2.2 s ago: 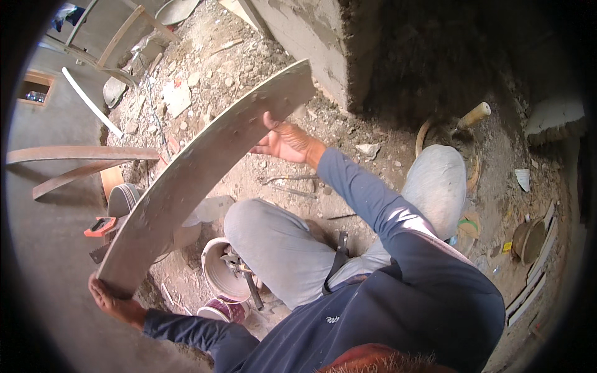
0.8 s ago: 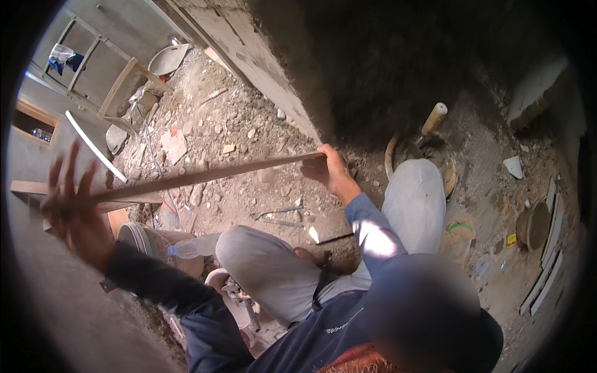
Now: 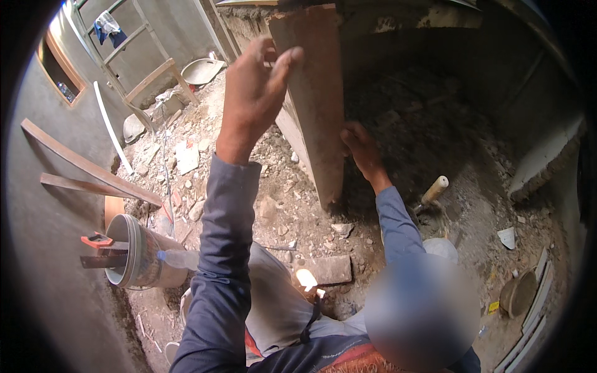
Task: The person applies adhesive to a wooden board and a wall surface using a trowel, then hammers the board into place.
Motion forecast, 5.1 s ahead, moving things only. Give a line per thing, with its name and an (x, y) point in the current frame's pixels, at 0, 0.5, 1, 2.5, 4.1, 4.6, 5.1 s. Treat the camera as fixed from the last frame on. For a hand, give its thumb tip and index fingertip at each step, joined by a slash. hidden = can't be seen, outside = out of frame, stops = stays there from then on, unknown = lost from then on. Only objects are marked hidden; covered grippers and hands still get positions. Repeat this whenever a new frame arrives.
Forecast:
wooden board: (315, 103) (321, 92) (313, 90) (314, 92) hidden hidden (301, 122)
mortar bucket: (431, 224) (431, 224) (431, 224) (431, 224) (431, 224) (418, 229) (467, 211)
wooden-handled trowel: (432, 194) (432, 194) (432, 194) (432, 194) (432, 194) (422, 191) (488, 168)
left hand: (297, 50)/(276, 57) (303, 59)/(289, 62) (299, 53)/(288, 52) (320, 61)/(304, 49) unknown
right hand: (343, 132)/(340, 132) (351, 123)/(349, 120) (345, 127)/(342, 122) (344, 126)/(341, 122) (462, 174)/(465, 172) (440, 202)/(443, 204) (492, 202)/(494, 207)

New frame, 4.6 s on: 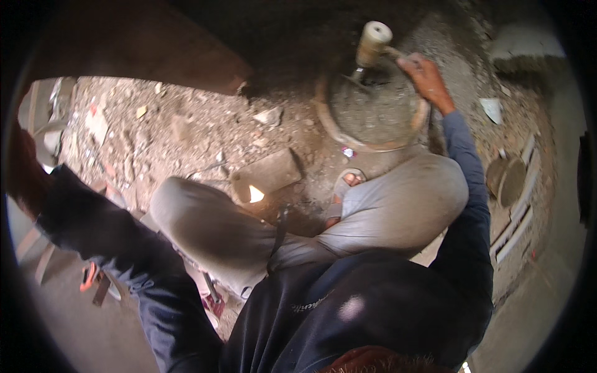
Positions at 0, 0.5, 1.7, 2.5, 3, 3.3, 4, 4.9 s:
wooden board: hidden (105, 53) (102, 37) outside (177, 11) (195, 3) (192, 10) (194, 8)
mortar bucket: (373, 104) (440, 70) (453, 75) stops
wooden-handled trowel: (369, 48) (465, 26) (487, 63) stops
right hand: (400, 61)/(405, 63) (473, 66)/(475, 71) (210, 60)/(209, 37) outside outside outside outside outside

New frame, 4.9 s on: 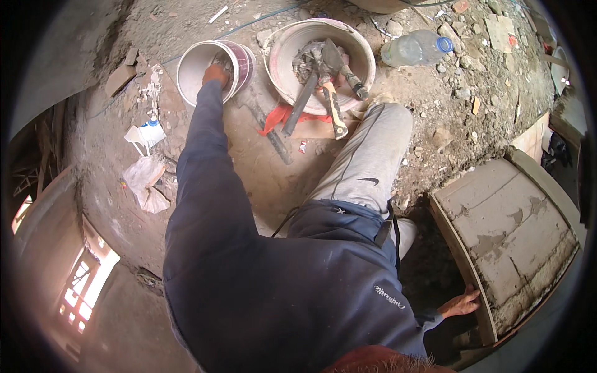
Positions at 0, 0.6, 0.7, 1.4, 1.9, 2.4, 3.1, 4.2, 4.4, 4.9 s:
wooden board: (464, 266) (466, 266) (464, 265) (465, 273) (478, 299) (476, 313) (484, 323) (481, 318) stops
claw hammer: (332, 104) (332, 104) (332, 104) (329, 96) (289, 68) (454, 266) (479, 302) (438, 283) (439, 287) (442, 287)
left hand: (228, 73)/(221, 71) (220, 69)/(221, 66) (214, 65)/(217, 59) (329, 67)/(327, 65) (301, 32)/(296, 32) (452, 253)/(453, 249) (470, 305)/(472, 310) (470, 319)/(472, 319) (473, 314)/(475, 309) (488, 313)/(491, 315)
right hand: (480, 290)/(472, 292) (480, 289)/(473, 291) (479, 290)/(471, 292) (476, 290)/(471, 290) (477, 282)/(474, 283) (479, 284)/(475, 283) (468, 286)/(475, 295) (448, 296)/(445, 281) stops

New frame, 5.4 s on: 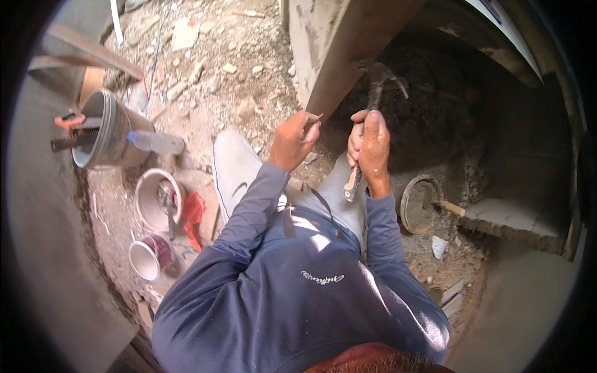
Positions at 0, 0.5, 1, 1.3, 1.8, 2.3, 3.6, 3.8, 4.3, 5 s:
claw hammer: (368, 126) (369, 133) (382, 136) (388, 136) (393, 128) (392, 133) (389, 129) (396, 128) (386, 129) (388, 127)
left hand: (315, 124)/(314, 119) (292, 127)/(297, 118) (144, 242)/(145, 240) (146, 260)/(146, 264) (162, 259)/(164, 259) (174, 259)/(173, 260) (162, 259)/(162, 260) (172, 258)/(171, 259) (175, 255)/(175, 257) (143, 256)/(146, 254)
right hand: (377, 113)/(356, 121) (376, 109)/(359, 116) (391, 106)/(372, 110) (400, 104)/(376, 109) (402, 97)/(379, 101) (399, 97)/(377, 102) (397, 94)/(374, 97) (405, 95)/(380, 99) (393, 94)/(371, 99) (396, 94)/(372, 99)

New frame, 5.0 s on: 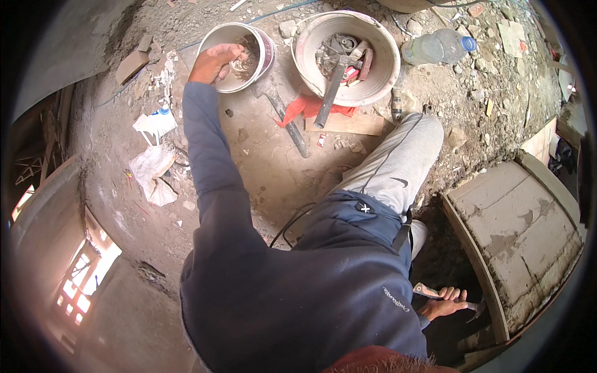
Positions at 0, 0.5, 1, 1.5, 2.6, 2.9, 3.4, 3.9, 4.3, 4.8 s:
metal nail: hidden hidden hidden hidden (237, 51) (238, 50) (234, 57) (336, 129) (428, 218) (481, 287)
left hand: (237, 50)/(241, 48) (234, 50)/(238, 51) (240, 61)/(231, 60) (245, 62)/(241, 65) (227, 49)/(234, 48) (228, 50)/(235, 46) (231, 50)/(228, 48) (221, 51)/(228, 41) (298, 30)/(298, 20) (480, 292)/(484, 298)
right hand: (467, 306)/(467, 289) (467, 306)/(467, 288) (468, 306)/(467, 290) (469, 304)/(468, 286) (468, 306)/(467, 288) (468, 305)/(468, 287) (470, 304)/(468, 288) (465, 295)/(466, 285) (462, 299)/(459, 282) (463, 295)/(458, 280)

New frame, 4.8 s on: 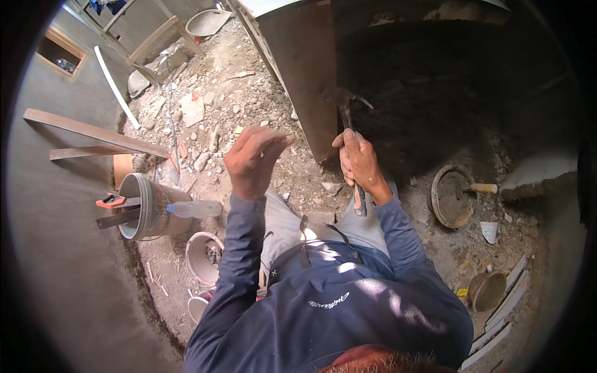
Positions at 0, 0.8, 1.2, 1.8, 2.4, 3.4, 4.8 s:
wooden board: (308, 79) (315, 72) (317, 70) (318, 72) (321, 71) (314, 77) (314, 79)
claw hammer: (352, 145) (352, 140) (353, 139) (369, 121) (391, 144) (357, 94) (361, 96)
metal nail: (289, 139) (308, 49) (309, 46) (308, 46) (311, 44) (310, 37) (310, 37)
left hand: (285, 142)/(279, 137) (302, 55)/(302, 46) (304, 50)/(306, 41) (308, 47)/(301, 41) (312, 45)/(302, 39) (298, 64)/(265, 61) (303, 71)/(284, 75)
right hand: (350, 130)/(339, 149) (352, 131)/(341, 150) (354, 132)/(340, 151) (360, 130)/(348, 122) (350, 143)/(352, 119) (353, 95)/(343, 109) (355, 113)/(350, 109)

